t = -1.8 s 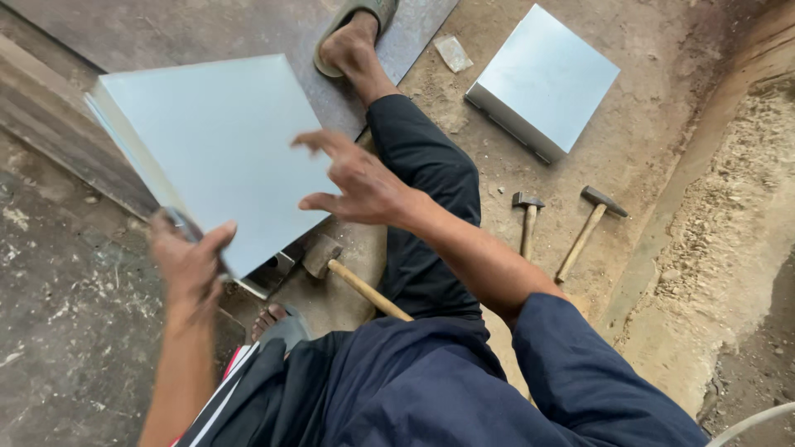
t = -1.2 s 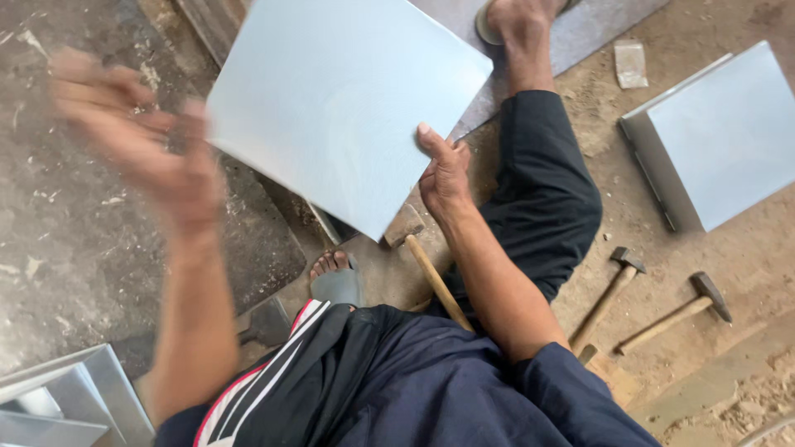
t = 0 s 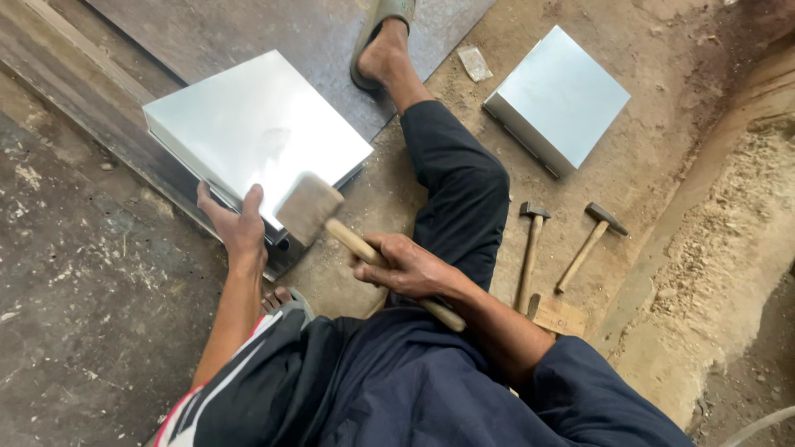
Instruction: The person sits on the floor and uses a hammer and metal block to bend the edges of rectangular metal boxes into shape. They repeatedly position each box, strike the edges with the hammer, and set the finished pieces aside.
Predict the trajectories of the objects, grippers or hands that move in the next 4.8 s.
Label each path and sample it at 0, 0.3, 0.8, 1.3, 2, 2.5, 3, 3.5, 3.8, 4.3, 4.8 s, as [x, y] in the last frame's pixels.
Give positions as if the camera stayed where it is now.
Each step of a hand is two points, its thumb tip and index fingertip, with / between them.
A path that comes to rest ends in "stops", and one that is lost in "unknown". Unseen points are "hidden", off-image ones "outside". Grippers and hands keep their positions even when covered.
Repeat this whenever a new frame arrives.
square sheet-metal box: [258, 143] [249, 143] [237, 153] stops
wooden mallet: [338, 231] [337, 216] [319, 186] [304, 194] [314, 205] [339, 222] [336, 206] [297, 168] [257, 153] [218, 126] [202, 107]
dark metal block with handle: [177, 400] [177, 400] [177, 400] [204, 389] [211, 267] [223, 229] [205, 218] [170, 193] [149, 179] [130, 155] [120, 146]
left hand: [257, 187]/[203, 179] [252, 177]/[198, 172] [212, 254]/[176, 245] [247, 386]/[202, 385] [230, 289]/[216, 275] [257, 229]/[236, 227] [245, 217]/[222, 217] [217, 189]/[195, 189] [201, 169]/[179, 171] [177, 138]/[159, 140] [168, 128]/[152, 131]
right hand: [362, 276]/[367, 270] [384, 285]/[399, 286] [373, 253]/[390, 258] [352, 225]/[353, 259] [364, 251]/[377, 273] [383, 269]/[393, 293] [375, 257]/[387, 283] [343, 226]/[358, 252] [320, 201]/[337, 230] [286, 160]/[308, 190] [267, 146]/[295, 174]

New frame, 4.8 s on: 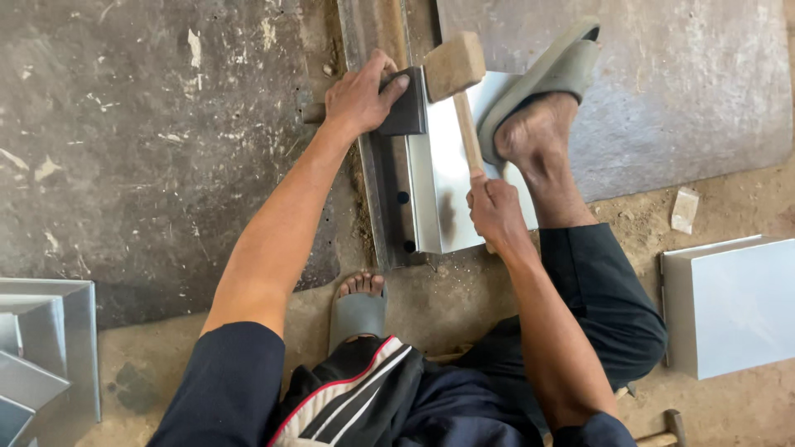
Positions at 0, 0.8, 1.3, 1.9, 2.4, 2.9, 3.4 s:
square sheet-metal box: [466, 161] [466, 161] [466, 161] [466, 161] [466, 161] [478, 181] [506, 192]
wooden mallet: [462, 102] [471, 168] [471, 224] [473, 268] [473, 311] [457, 298] [450, 297]
dark metal block with handle: [391, 104] [409, 165] [423, 213] [432, 244] [309, 292] [238, 352] [238, 352]
left hand: [406, 84]/[389, 73] [407, 143]/[394, 129] [412, 189]/[399, 170] [420, 222]/[402, 203] [307, 274]/[290, 256] [421, 178]/[390, 152] [450, 181]/[426, 152]
right hand: [479, 171]/[479, 210] [479, 246]/[475, 279] [483, 300]/[485, 331] [486, 344]/[486, 369] [478, 364]/[488, 388] [468, 327]/[485, 332] [478, 313]/[486, 313]

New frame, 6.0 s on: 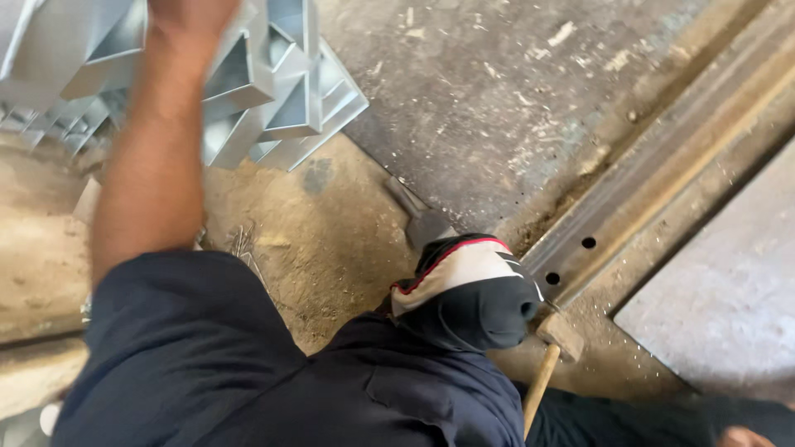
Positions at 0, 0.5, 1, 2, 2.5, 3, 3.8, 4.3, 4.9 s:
square sheet-metal box: hidden hidden hidden [705, 254] [697, 278] [698, 279] [703, 260] stops
wooden mallet: [550, 358] [550, 358] [550, 358] [550, 358] [547, 384] outside [649, 393] [659, 361] [625, 362]
dark metal block with handle: [422, 221] [422, 221] [422, 221] [422, 221] [422, 221] [422, 221] [429, 226] [436, 229] [580, 264]

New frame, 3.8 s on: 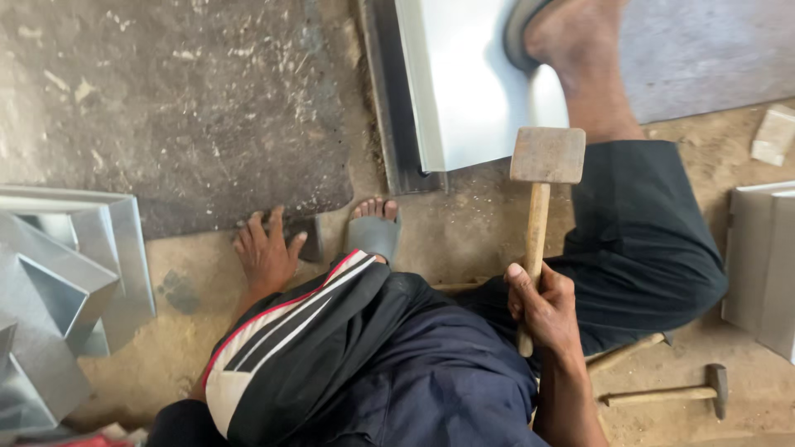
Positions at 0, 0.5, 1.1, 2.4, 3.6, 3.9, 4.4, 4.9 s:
wooden mallet: [542, 192] [529, 160] [510, 187] [511, 81] outside outside [470, 48] [472, 93]
dark metal block with handle: [292, 240] [303, 232] [410, 156] [397, 57] outside [390, 12] [394, 44] [400, 77]
left hand: [304, 233]/[279, 203] [318, 230]/[287, 209] [416, 153]/[398, 127] [412, 38]/[394, 19] outside outside [408, 22]/outside [412, 60]/[399, 36]
right hand: [511, 265]/[510, 279] [522, 223]/[501, 246] [507, 259]/[492, 278] [496, 172]/[487, 207] [493, 58]/[488, 108] [491, 71]/[487, 120] [487, 143]/[488, 183] [491, 177]/[489, 212]

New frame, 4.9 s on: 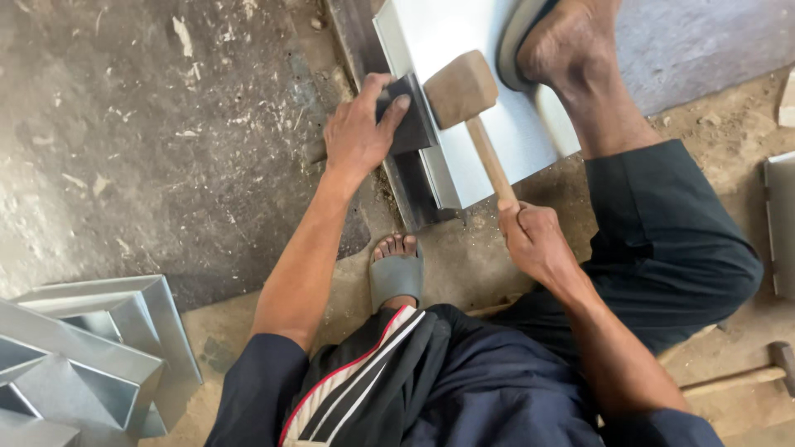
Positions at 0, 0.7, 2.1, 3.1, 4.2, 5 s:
square sheet-metal box: [472, 93] [472, 93] [472, 93] [543, 143] [511, 86] [493, 121]
wooden mallet: [473, 122] [485, 180] [502, 244] [498, 240] [498, 240] [646, 260]
dark metal block with handle: [397, 119] [421, 169] [345, 248] [336, 265] [336, 265] [345, 251]
left hand: [407, 102]/[390, 80] [425, 153]/[409, 130] [345, 206]/[327, 186] [437, 201]/[418, 115] [464, 138]/[395, 90] [353, 232]/[328, 197]
right hand: [508, 204]/[512, 238] [520, 256]/[527, 284] [508, 302]/[516, 321] [660, 338]/outside [516, 174]/[508, 184] [599, 338]/[597, 324]

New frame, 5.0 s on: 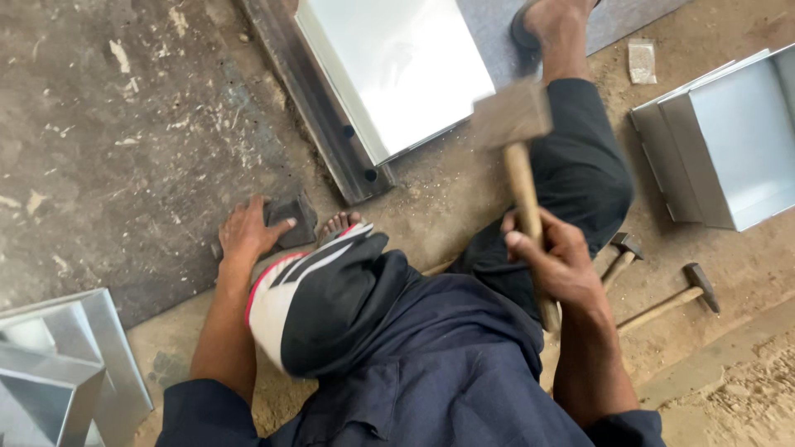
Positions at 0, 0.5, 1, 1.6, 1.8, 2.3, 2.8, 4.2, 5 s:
wooden mallet: [518, 151] [566, 123] [460, 118] [439, 160] [428, 171] [421, 150] [407, 106] [350, 14] [427, 141]
dark metal block with handle: [283, 223] [283, 223] [286, 195] [357, 132] [353, 132] [345, 116] [330, 88] [289, 25] [349, 116]
left hand: [295, 219]/[267, 190] [301, 221]/[265, 197] [288, 183]/[282, 181] [360, 140]/[341, 128] [360, 142]/[341, 127] [355, 127]/[335, 115] [340, 99]/[322, 88] [308, 26]/[295, 20] [356, 119]/[341, 107]
right hand: [508, 240]/[508, 233] [544, 232]/[542, 242] [466, 196]/[465, 214] [465, 222]/[462, 244] [460, 229]/[461, 250] [454, 211]/[456, 234] [437, 177]/[442, 205] [394, 86]/[412, 120] [455, 205]/[464, 232]

